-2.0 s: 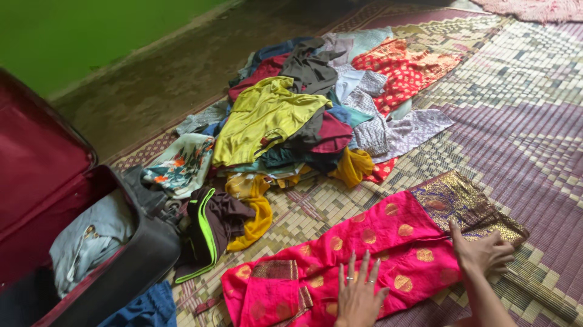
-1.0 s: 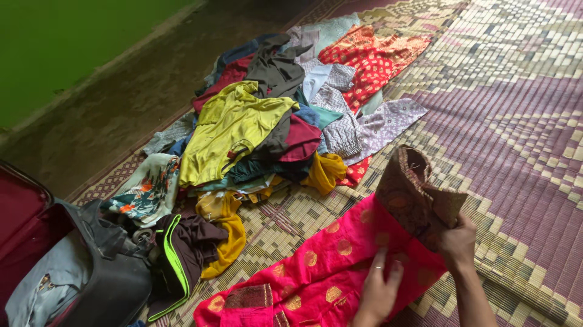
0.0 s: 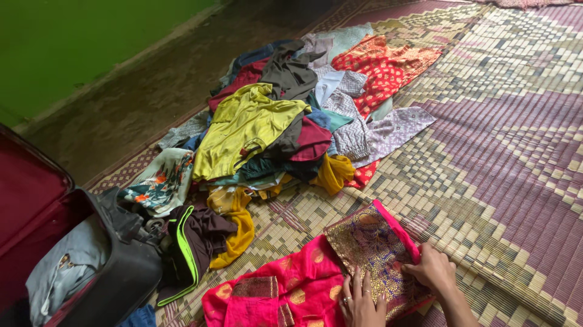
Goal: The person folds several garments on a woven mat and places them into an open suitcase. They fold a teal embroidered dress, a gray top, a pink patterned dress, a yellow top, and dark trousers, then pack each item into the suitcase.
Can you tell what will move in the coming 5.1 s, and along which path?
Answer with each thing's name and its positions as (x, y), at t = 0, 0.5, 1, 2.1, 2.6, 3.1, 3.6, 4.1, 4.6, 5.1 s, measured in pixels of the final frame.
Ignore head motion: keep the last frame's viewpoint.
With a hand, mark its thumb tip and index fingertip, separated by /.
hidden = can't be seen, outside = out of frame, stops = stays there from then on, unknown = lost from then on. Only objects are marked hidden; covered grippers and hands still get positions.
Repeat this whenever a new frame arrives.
pink dress with gold pattern: (321, 280) (298, 283) (265, 294) (254, 301) (250, 303) (268, 298) (282, 293) (224, 305) (78, 316) outside
left hand: (382, 296)/(365, 273) (325, 283)/(327, 269) (226, 309)/(230, 298) (274, 318)/(251, 289) (276, 318)/(249, 288) outside/(225, 325) outside outside/(181, 313) outside outside
right hand: (404, 270)/(418, 254) (357, 266)/(364, 251) outside/(235, 325) (277, 267)/(288, 254) (279, 290)/(277, 260) (240, 288)/(232, 256) (250, 292)/(254, 266) (215, 284)/(217, 266) (88, 261)/(93, 244) (59, 217)/(33, 211)

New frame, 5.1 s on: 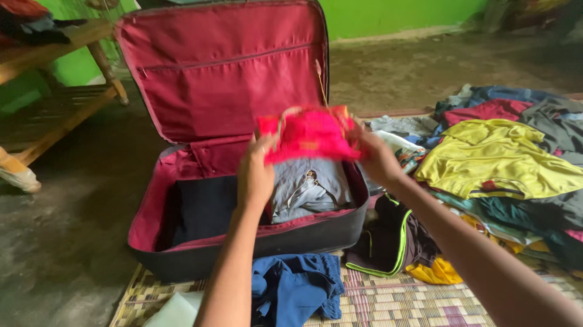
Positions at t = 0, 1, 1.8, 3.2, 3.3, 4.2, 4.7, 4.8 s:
pink dress with gold pattern: (308, 136) (311, 177) stops
yellow-green T-shirt: (496, 161) (496, 161) (496, 161) (540, 307) (555, 319) outside outside outside
left hand: (263, 163)/(274, 138) (399, 274)/(377, 238) (468, 219)/(467, 195) outside outside (433, 286)/(433, 280) (446, 286)/(456, 288) (439, 250)/(446, 248)
right hand: (355, 155)/(348, 140) (389, 258)/(397, 227) (529, 219)/(528, 202) outside outside outside outside outside

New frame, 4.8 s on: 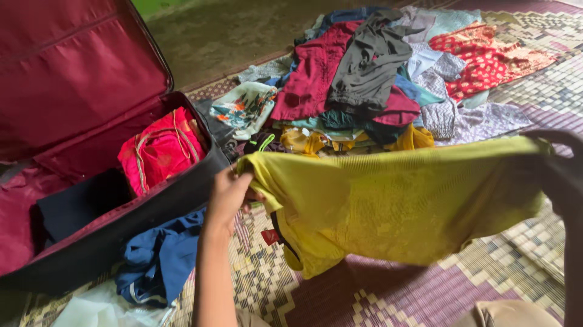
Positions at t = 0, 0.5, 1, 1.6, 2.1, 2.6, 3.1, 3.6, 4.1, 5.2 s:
yellow-green T-shirt: (387, 204) (375, 188) (372, 192) (378, 206) (384, 214) (384, 215) (382, 215) (377, 219) (386, 216) (382, 204)
left hand: (251, 174)/(259, 170) (311, 205)/(299, 181) (302, 246)/(296, 230) (285, 271)/(280, 256) (295, 265)/(285, 243) (294, 279)/(277, 254) (302, 251)/(275, 234) (319, 305)/(321, 269) (307, 284)/(313, 274) (277, 250)/(273, 252)
right hand: (520, 154)/(523, 137) (411, 209)/(405, 190) (444, 242)/(440, 230) (502, 245)/(500, 250) (449, 252)/(456, 233) (469, 245)/(492, 232) (440, 247)/(456, 227) (476, 257)/(498, 246) (499, 246)/(512, 252) (467, 230)/(475, 223)

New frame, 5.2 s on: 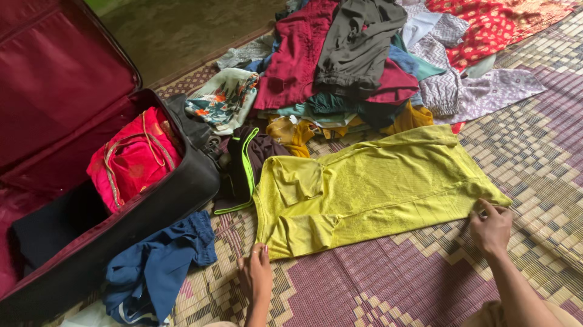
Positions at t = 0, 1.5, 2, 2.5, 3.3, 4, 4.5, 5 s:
yellow-green T-shirt: (373, 193) (381, 217) (380, 221) (381, 231) (388, 230) (378, 232) (364, 236) (357, 234)
left hand: (264, 250)/(262, 251) (297, 242)/(300, 218) (280, 218)/(286, 205) (302, 251)/(300, 237) (285, 238)/(268, 229) (441, 252)/(421, 222) (432, 250)/(410, 225) (454, 250)/(443, 218)
right hand: (470, 210)/(478, 201) (435, 201)/(433, 188) (445, 156)/(446, 155) (467, 200)/(466, 189) (469, 202)/(480, 184) (482, 200)/(489, 195) (441, 197)/(438, 186) (444, 214)/(433, 205)

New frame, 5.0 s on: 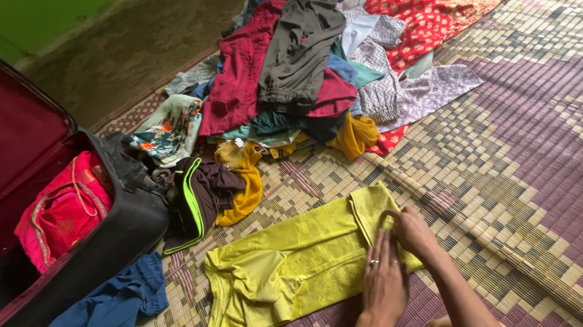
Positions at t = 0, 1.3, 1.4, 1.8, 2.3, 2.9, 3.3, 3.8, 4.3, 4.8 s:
yellow-green T-shirt: (310, 256) (279, 273) (271, 274) (273, 269) (282, 260) (235, 253) (132, 234) (31, 180) (62, 203) (62, 203)
left hand: (402, 264)/(388, 232) (300, 275)/(304, 257) (278, 283)/(281, 263) (223, 302)/(231, 290) (233, 288)/(236, 284) (184, 286)/(177, 277) (31, 280)/(28, 269) outside (79, 253)/(54, 237) (175, 236)/(146, 213)
right hand: (397, 223)/(387, 214) (335, 201)/(334, 192) (304, 206)/(302, 196) (218, 242)/(219, 236) (229, 254)/(220, 245) (213, 217)/(208, 201) (128, 206)/(132, 185) (8, 129)/(13, 116) (146, 205)/(136, 194) (212, 215)/(201, 190)

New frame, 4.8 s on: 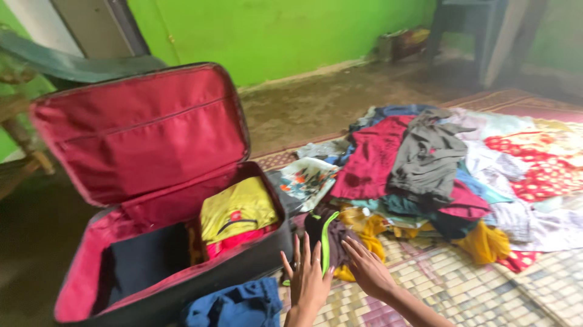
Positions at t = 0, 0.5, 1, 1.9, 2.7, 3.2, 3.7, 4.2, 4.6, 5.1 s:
dark gray trousers: (428, 156) (428, 156) (428, 156) (454, 216) (472, 232) (453, 244) (445, 263) (466, 283) (467, 297) (493, 285)
left hand: (333, 270)/(317, 241) (410, 261)/(396, 233) (428, 232)/(416, 209) (415, 275)/(392, 250) (403, 292)/(389, 283) (360, 300)/(365, 290) outside/(363, 325) (381, 322)/outside (392, 270)/(379, 277) (442, 306)/(438, 292)
right hand: (350, 266)/(346, 241) (430, 257)/(430, 237) (432, 218)/(431, 205) outside (523, 317)/(522, 298) outside outside outside (475, 289)/(488, 281) (458, 307)/(460, 275)

